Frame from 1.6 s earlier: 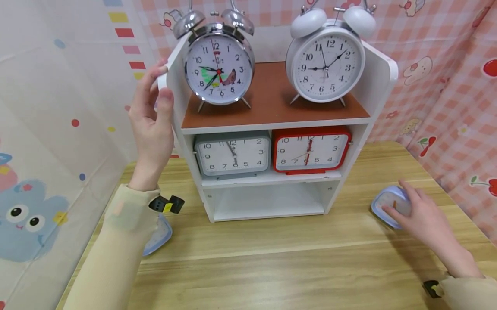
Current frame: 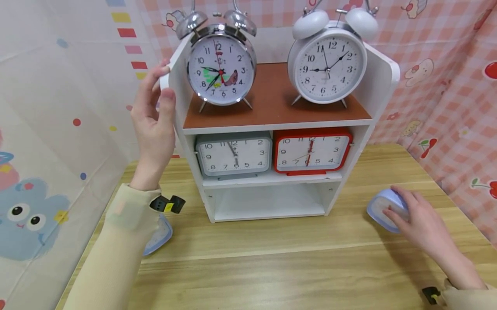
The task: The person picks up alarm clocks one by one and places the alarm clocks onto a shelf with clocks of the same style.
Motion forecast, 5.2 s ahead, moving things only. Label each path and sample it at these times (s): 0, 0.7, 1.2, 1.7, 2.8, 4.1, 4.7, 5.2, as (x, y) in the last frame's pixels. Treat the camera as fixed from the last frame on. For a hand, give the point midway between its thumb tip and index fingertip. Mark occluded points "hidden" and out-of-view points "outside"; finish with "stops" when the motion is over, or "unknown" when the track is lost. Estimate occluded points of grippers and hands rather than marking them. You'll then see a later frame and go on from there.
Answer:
small light blue square alarm clock: (388, 210) (377, 213) (365, 217) (345, 223) (294, 223) (263, 216) (255, 212) (247, 210)
right hand: (380, 197) (370, 201) (356, 208) (334, 215) (285, 216) (256, 210) (248, 206) (239, 204)

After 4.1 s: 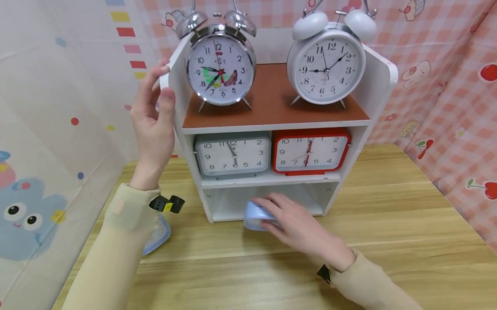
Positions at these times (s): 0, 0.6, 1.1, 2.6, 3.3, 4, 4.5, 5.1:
small light blue square alarm clock: (262, 216) (254, 212) (246, 210) (239, 205) stops
right hand: (255, 210) (246, 206) (238, 204) (230, 198) (234, 194) (232, 196) (231, 196) (227, 205)

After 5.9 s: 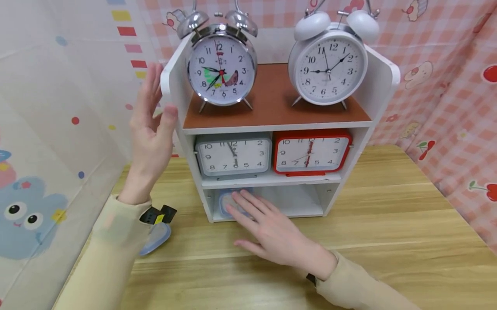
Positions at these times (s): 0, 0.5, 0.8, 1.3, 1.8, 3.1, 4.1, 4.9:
left hand: (170, 87) (167, 109) (163, 124) (157, 142) (142, 155) (161, 201) (159, 212) (158, 218)
right hand: (231, 221) (251, 210) (278, 192) (335, 150) (372, 118) (368, 94) stops

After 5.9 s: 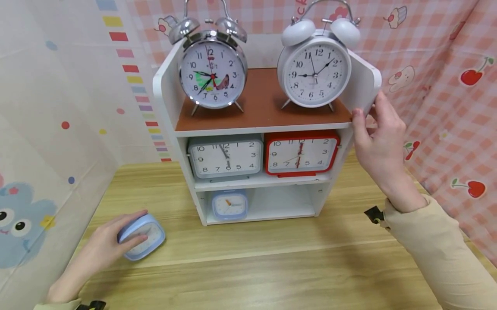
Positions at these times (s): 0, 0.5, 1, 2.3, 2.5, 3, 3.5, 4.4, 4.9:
small light blue square alarm clock: (142, 237) (158, 233) (176, 235) (226, 238) (236, 238) (258, 236) (272, 233) (289, 220) (288, 208)
left hand: (151, 221) (168, 217) (187, 222) (236, 228) (245, 228) (268, 227) (280, 225) (296, 212) (296, 199)

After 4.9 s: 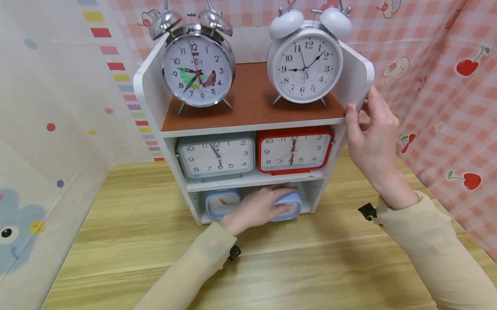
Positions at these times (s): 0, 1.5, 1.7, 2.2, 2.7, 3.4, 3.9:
small light blue square alarm clock: (283, 206) (285, 200) (285, 200) (287, 199) stops
left hand: (291, 197) (292, 194) (292, 196) (292, 192) (293, 192) (298, 194) (299, 214)

